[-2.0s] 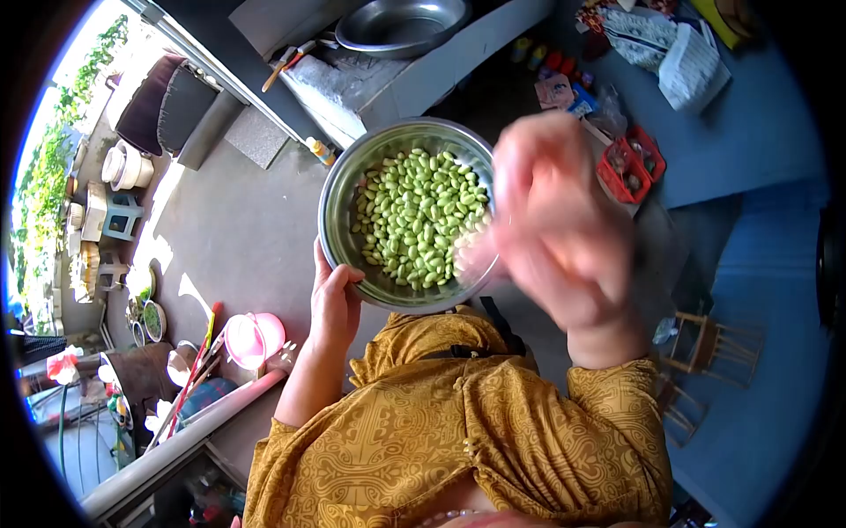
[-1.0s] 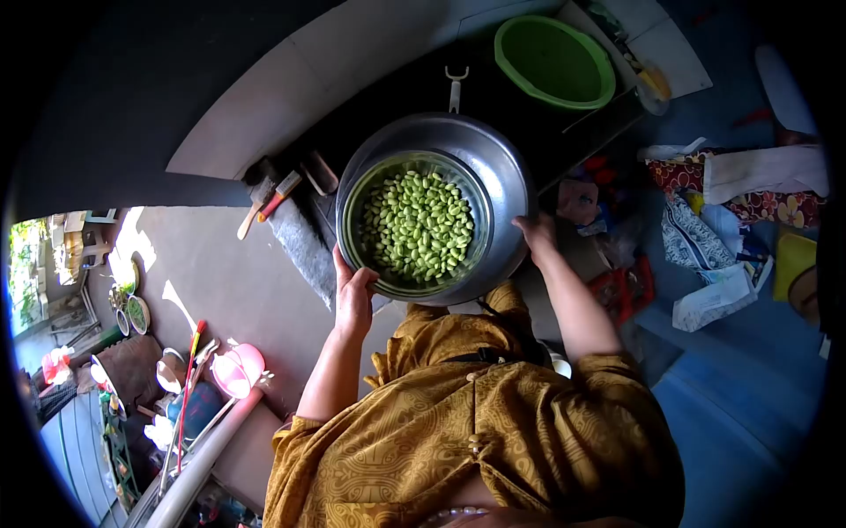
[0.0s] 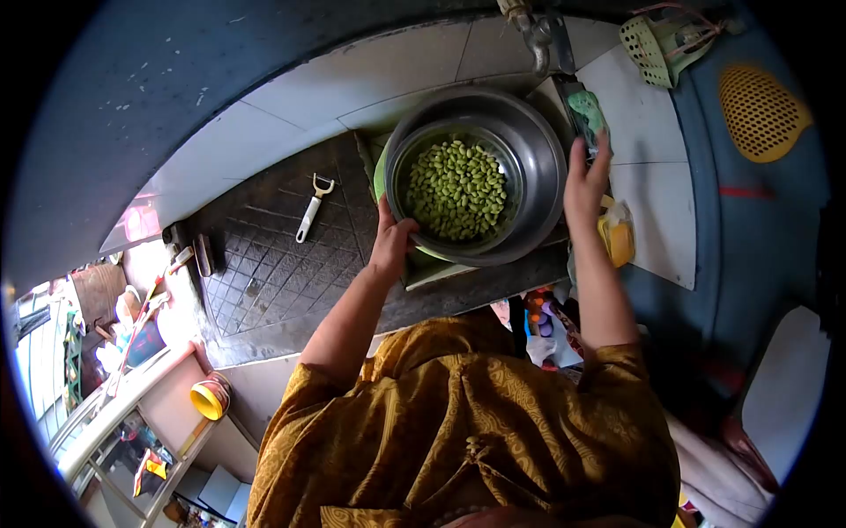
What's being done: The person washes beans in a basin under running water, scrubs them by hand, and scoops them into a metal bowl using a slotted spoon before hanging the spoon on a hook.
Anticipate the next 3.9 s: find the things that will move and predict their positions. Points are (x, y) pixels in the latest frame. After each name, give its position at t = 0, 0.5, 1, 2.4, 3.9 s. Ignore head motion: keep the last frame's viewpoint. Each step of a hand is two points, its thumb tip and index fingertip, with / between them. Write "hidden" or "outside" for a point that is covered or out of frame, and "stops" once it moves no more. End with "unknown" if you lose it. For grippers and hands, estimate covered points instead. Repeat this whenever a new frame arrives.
small steel bowl: (456, 187) (462, 158) (474, 146) (493, 155) (328, 201)
green beans: (455, 190) (462, 162) (474, 152) (427, 178) (456, 166)
left hand: (413, 224)/(398, 190) (428, 186)/(411, 152) (440, 163)/(427, 140) (496, 207)/(505, 188) (320, 254)/(295, 244)
right hand: (577, 142)/(601, 132) (526, 111)/(526, 111) (520, 147)/(530, 135) (534, 172)/(545, 150) (462, 217)/(449, 198)

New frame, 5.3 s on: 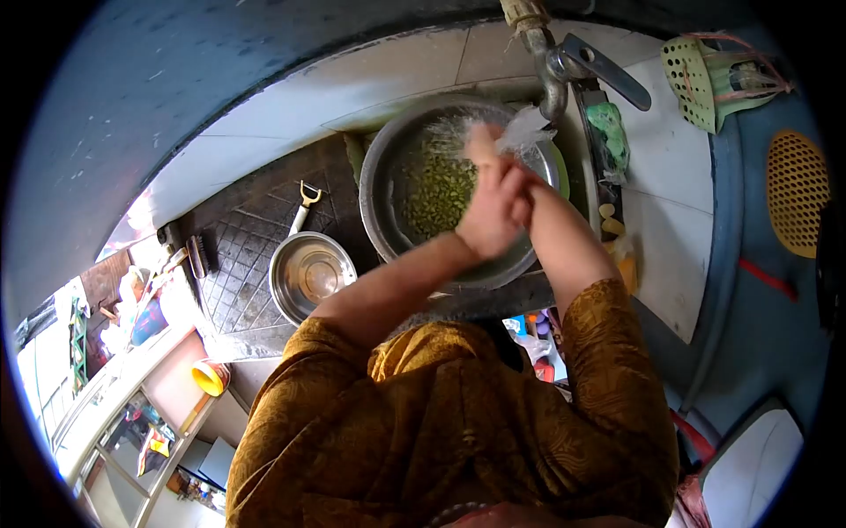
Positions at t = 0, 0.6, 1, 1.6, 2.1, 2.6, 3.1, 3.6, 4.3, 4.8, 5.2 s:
orange slotted spoon: (797, 194) (797, 194) (797, 194) (797, 194) (797, 194) (797, 194) (797, 194) (797, 194) (797, 194) (797, 194) (810, 176)
metal faucet lever: (607, 71) (607, 71) (620, 84) (587, 87) stops
green beans: (438, 193) (438, 193) (438, 193) (461, 198) (460, 176) (462, 200) (465, 174) (457, 198) (459, 180) (503, 272) (503, 272)
left hand: (521, 201)/(531, 174) (540, 206)/(544, 187) (448, 154)/(448, 140) (449, 166)/(444, 149) (458, 214)/(453, 211) (452, 160)/(448, 152) (454, 205)/(452, 188) (434, 175)/(436, 149) (463, 216)/(459, 213) (523, 87)/(544, 101) (532, 83)/(559, 89)
right hand: (474, 142)/(477, 146) (468, 140)/(472, 141) (574, 102)/(561, 96) (476, 160)/(472, 139) (460, 216)/(468, 212) (462, 158)/(464, 147) (470, 205)/(468, 186) (472, 168)/(462, 144) (470, 202)/(472, 200) (591, 87)/(604, 34) unknown

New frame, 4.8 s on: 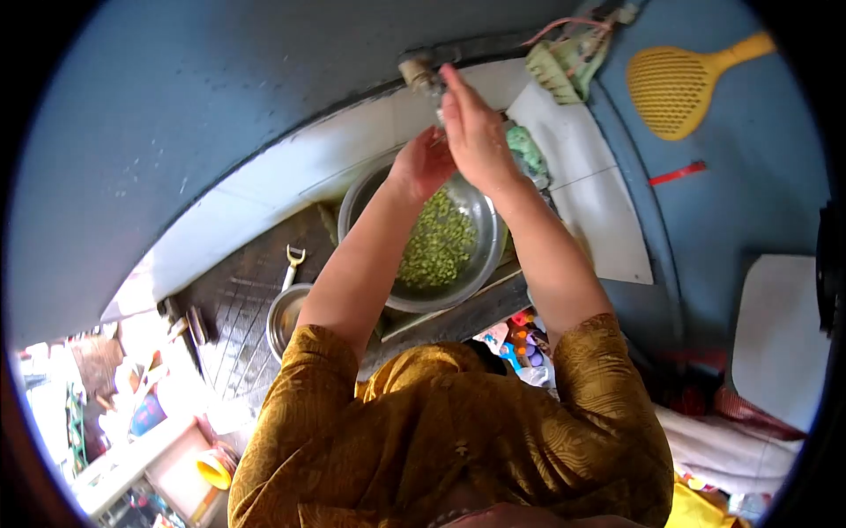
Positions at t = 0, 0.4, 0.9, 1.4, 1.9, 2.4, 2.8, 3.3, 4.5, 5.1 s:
small steel bowl: (288, 321) (288, 321) (288, 321) (288, 321) (288, 321) (288, 321) (288, 321) (288, 321) (313, 336) (334, 295)
orange slotted spoon: (678, 88) (673, 80) (653, 81) (450, 234) (433, 217) (431, 192) (481, 190) (435, 220) (398, 245) (420, 216)
green beans: (435, 243) (435, 243) (435, 243) (435, 243) (435, 243) (435, 243) (435, 243) (405, 184) (365, 229) (376, 190)
left hand: (433, 124)/(448, 129) (438, 120)/(455, 117) (430, 116)/(445, 117) (430, 220)/(418, 209) (409, 217)/(400, 197) (402, 170)/(384, 153) (400, 233)/(383, 211) (410, 231)/(401, 206) (309, 369)/(294, 364) (316, 332)/(293, 320)
right hand: (446, 97)/(449, 68) (694, 72)/(722, 80) (703, 63)/(699, 54) (469, 249)/(461, 241) (461, 112)/(456, 89) (450, 212)/(447, 213) (502, 218)/(504, 206) (445, 236)/(442, 231) (417, 261)/(413, 261) (437, 235)/(436, 236)

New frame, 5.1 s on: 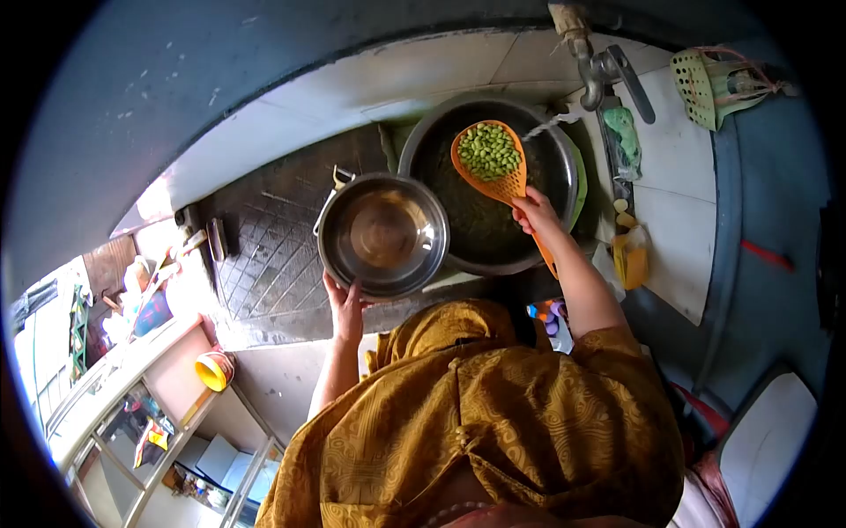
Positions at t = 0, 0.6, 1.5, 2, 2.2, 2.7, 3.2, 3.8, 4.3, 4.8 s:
small steel bowl: (383, 236) (434, 176) (516, 164) (519, 168) (511, 164) (496, 137) (476, 144) (447, 186) (438, 216) (423, 233)
orange slotted spoon: (493, 165) (543, 233) (592, 233) (584, 190) (613, 203) (553, 186) (490, 227) (549, 196) (511, 213) (543, 190)
green beans: (488, 152) (545, 227) (605, 233) (519, 187) (512, 177) (503, 145) (488, 150) (450, 197) (433, 236) (418, 248)
left hand: (358, 279)/(333, 260) (404, 223)/(382, 195) (485, 198)/(460, 164) (487, 206)/(466, 168) (477, 200)/(458, 160) (463, 177)/(441, 142) (442, 186)/(421, 152) (413, 237)/(392, 205) (406, 267)/(383, 239) (390, 280)/(368, 255)
right hand: (515, 199)/(512, 198) (556, 272)/(554, 270) (591, 287)/(589, 277) (581, 258)/(600, 233) (589, 264)/(608, 242) (558, 211)/(560, 193) (488, 229)/(481, 224) (555, 248)/(550, 234) (537, 291)/(542, 265) (556, 263)/(562, 239)

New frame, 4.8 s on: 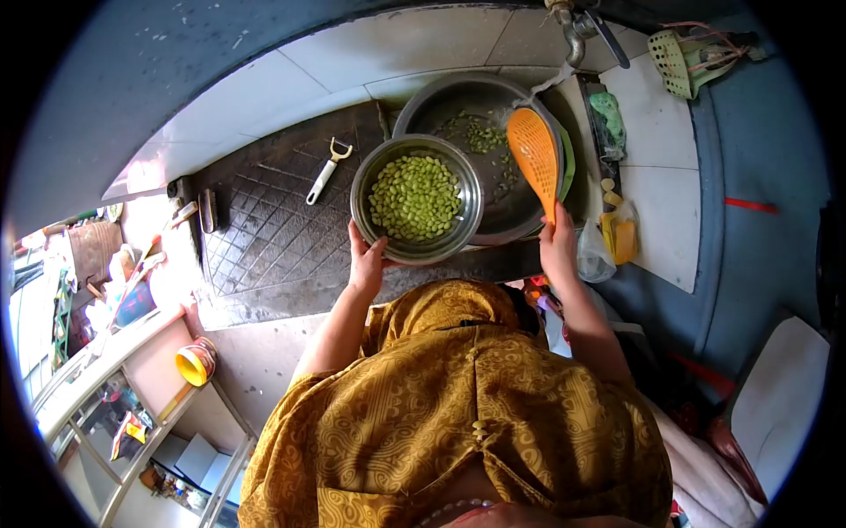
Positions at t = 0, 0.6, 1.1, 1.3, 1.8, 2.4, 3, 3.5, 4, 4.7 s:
small steel bowl: (416, 199) (378, 213) (377, 208) (379, 205) (377, 202) (386, 192) (405, 182) (392, 192) (382, 205) (375, 210)
orange slotted spoon: (534, 154) (461, 147) (485, 176) (507, 208) (457, 142) (478, 130) (469, 135) (488, 17) (533, 135) (501, 136)
green beans: (415, 198) (377, 211) (377, 207) (378, 203) (376, 201) (384, 191) (405, 182) (393, 192) (384, 204) (377, 209)
left hand: (384, 237)/(362, 212) (356, 258)/(331, 235) (355, 252)/(328, 231) (355, 249)/(330, 228) (354, 244)/(327, 227) (361, 232)/(336, 211) (375, 221)/(350, 196) (364, 238)/(339, 214) (358, 248)/(332, 226) (352, 254)/(325, 234)
right hand: (549, 225)/(553, 202) (480, 189)/(473, 180) (514, 218)/(504, 212) (528, 242)/(521, 238) (476, 183)/(469, 173) (507, 191)/(498, 176) (537, 189)/(534, 166) (580, 98)/(577, 75) (550, 182)/(550, 173) (520, 182)/(513, 179)

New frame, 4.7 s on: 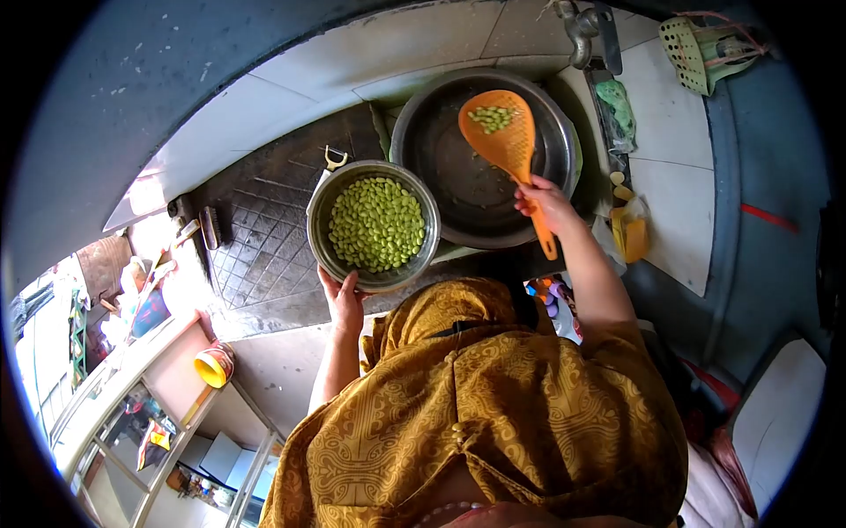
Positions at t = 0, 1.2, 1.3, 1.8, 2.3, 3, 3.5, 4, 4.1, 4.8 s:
small steel bowl: (373, 226) (379, 212) (386, 207) (397, 206) (370, 226) stops
orange slotted spoon: (501, 136) (464, 131) (465, 131) (524, 133) (487, 168) (520, 164) (499, 151) (472, 129) (489, 130) (475, 155)
green beans: (375, 224) (381, 211) (386, 206) (398, 203) (372, 224) stops
left hand: (353, 273)/(324, 253) (355, 257)/(329, 237) (361, 251)/(334, 230) (369, 249)/(345, 226) (349, 273)/(323, 251) stops
right hand: (523, 184)/(516, 181) (494, 185)/(485, 183) (500, 196)/(491, 192) (557, 197)/(557, 176) (523, 205)/(516, 203) (550, 212)/(543, 208) (511, 186)/(508, 188) (501, 174)/(491, 175) (519, 174)/(510, 177) (503, 190)/(499, 192)

